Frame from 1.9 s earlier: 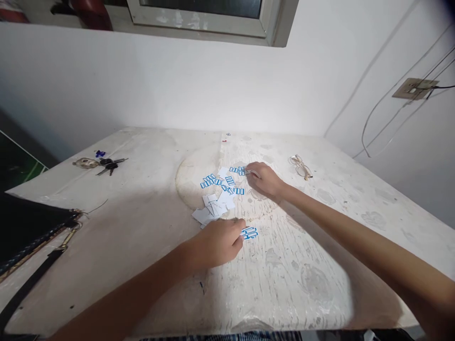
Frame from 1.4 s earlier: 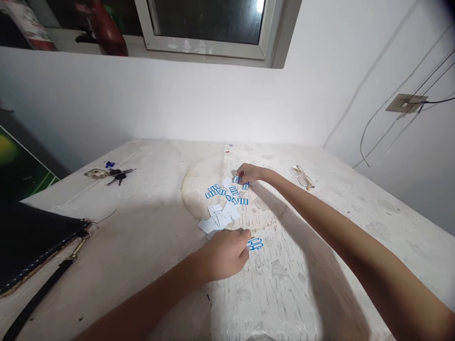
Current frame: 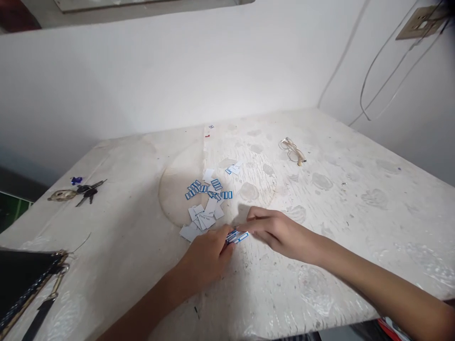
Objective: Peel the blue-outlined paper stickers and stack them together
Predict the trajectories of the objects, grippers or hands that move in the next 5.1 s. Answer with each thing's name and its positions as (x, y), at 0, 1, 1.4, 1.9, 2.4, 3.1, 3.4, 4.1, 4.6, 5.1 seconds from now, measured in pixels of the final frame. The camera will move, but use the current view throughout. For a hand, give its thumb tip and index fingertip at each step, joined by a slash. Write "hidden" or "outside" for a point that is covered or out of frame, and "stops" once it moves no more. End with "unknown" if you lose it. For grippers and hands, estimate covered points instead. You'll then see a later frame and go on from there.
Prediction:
white-backed sticker piece: (234, 169) (234, 169) (228, 169) (229, 168) (243, 213) (244, 240) (244, 232) hidden hidden hidden
right hand: (254, 228)/(239, 237) (246, 226)/(236, 213) (234, 169)/(223, 168) (229, 164)/(229, 169) (243, 210)/(244, 214) (250, 233)/(247, 240) (252, 238)/(252, 242) (248, 237)/(242, 240) (247, 238)/(247, 240) (249, 208)/(239, 193)

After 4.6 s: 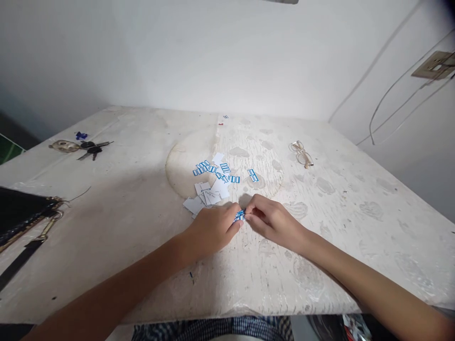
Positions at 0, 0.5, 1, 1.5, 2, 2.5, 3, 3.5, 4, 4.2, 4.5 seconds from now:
blue-outlined sticker strip: (253, 175) (252, 181) (249, 189) (244, 215) hidden hidden hidden hidden hidden hidden hidden
blue-outlined sticker piece: (235, 179) (235, 179) (235, 179) (235, 179) (235, 179) (230, 176) (240, 228) hidden hidden hidden hidden
blue-outlined sticker piece: (225, 168) (225, 168) (225, 168) (225, 168) (225, 168) (225, 168) (225, 168) (225, 168) (225, 164) (238, 175) (242, 218)
left hand: (239, 221)/(235, 224) (240, 218)/(238, 219) (240, 218)/(236, 220) (240, 227)/(238, 220) (236, 221)/(238, 220) (235, 223)/(238, 221) (234, 233)/(233, 228) (236, 222)/(240, 222) (235, 224)/(238, 223) (234, 223)/(238, 220) (238, 228)/(239, 220)
right hand: (251, 217)/(250, 218) (255, 192)/(248, 177) (265, 198)/(250, 198) (255, 219)/(248, 228) (261, 196)/(253, 204) (234, 179)/(228, 170) (248, 224)/(240, 224) (241, 184)/(235, 183) (227, 166)/(222, 169) (237, 175)/(237, 174) (250, 224)/(253, 224)

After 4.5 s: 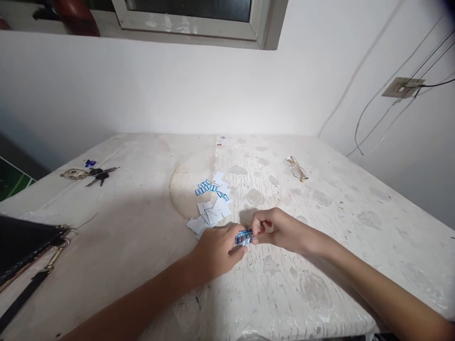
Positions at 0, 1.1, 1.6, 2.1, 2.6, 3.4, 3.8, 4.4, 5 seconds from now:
bunch of blue-outlined stickers: (205, 188) (202, 189) (201, 192) (204, 192) (205, 193) (208, 196) (207, 197) (224, 192) (251, 228)
left hand: (243, 246)/(243, 237) (239, 242)/(243, 240) (239, 243)/(244, 240) (240, 243)/(244, 239) (240, 244)/(244, 241) (240, 245)/(242, 244) (239, 246)/(242, 244) (239, 245)/(242, 243) (244, 252)/(236, 249)
right hand: (254, 241)/(257, 241) (206, 193)/(198, 184) (204, 192)/(205, 189) (207, 193)/(203, 190) (210, 193)/(200, 189) (213, 201)/(205, 195) (213, 202)/(205, 196) (221, 191)/(219, 187) (254, 229)/(243, 224)

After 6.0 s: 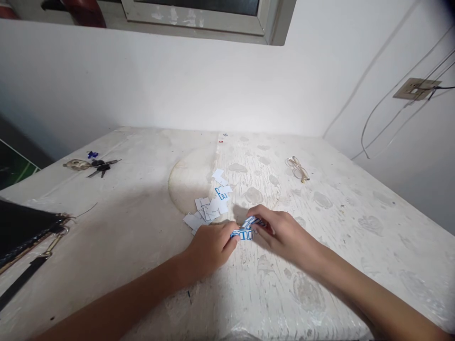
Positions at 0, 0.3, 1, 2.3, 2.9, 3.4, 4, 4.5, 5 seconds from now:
bunch of blue-outlined stickers: (250, 223) (249, 232) hidden hidden hidden hidden hidden hidden hidden
right hand: (257, 227)/(248, 223) (254, 233)/(243, 238) (254, 235)/(244, 243) (221, 184)/(214, 172) (250, 239)/(239, 237) (249, 242)/(243, 246) (255, 237)/(249, 224) (255, 239)/(240, 222) (235, 187)/(226, 187)

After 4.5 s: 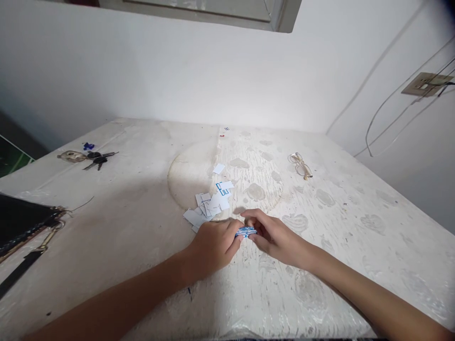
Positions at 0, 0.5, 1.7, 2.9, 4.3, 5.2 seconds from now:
white-backed sticker piece: (218, 169) (218, 169) (244, 228) hidden hidden hidden
bunch of white-backed stickers: (215, 203) (215, 203) (215, 203) (205, 206) (222, 193) (245, 225)
left hand: (239, 234)/(241, 234) (236, 236)/(239, 236) (237, 234)/(235, 237) (234, 242)/(237, 240) (235, 243)/(235, 244) (239, 241)/(229, 243)
right hand: (257, 236)/(242, 219) (237, 183)/(227, 182) (257, 236)/(252, 242) (209, 218)/(198, 210) (225, 186)/(223, 192) (251, 223)/(247, 222)

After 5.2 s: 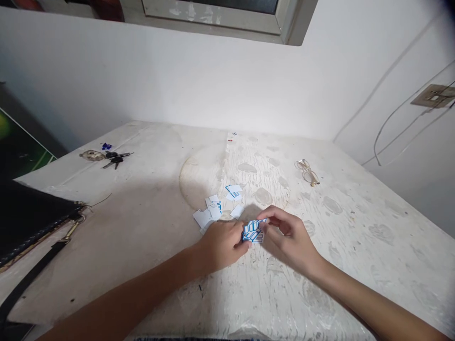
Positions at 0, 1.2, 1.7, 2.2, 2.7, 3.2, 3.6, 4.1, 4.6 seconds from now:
left hand: (247, 242)/(238, 243) (246, 235)/(246, 235) (249, 240)/(250, 232) (250, 240)/(249, 232) (249, 236)/(248, 233) (249, 234)/(249, 237) (248, 233)/(247, 234) (253, 251)/(245, 239) (249, 235)/(245, 239)
right hand: (262, 224)/(257, 223) (279, 236)/(265, 231) (277, 235)/(275, 242) (268, 239)/(259, 222) (268, 244)/(258, 232) (243, 189)/(231, 186) (240, 185)/(229, 177) (267, 241)/(270, 241) (257, 236)/(257, 223)

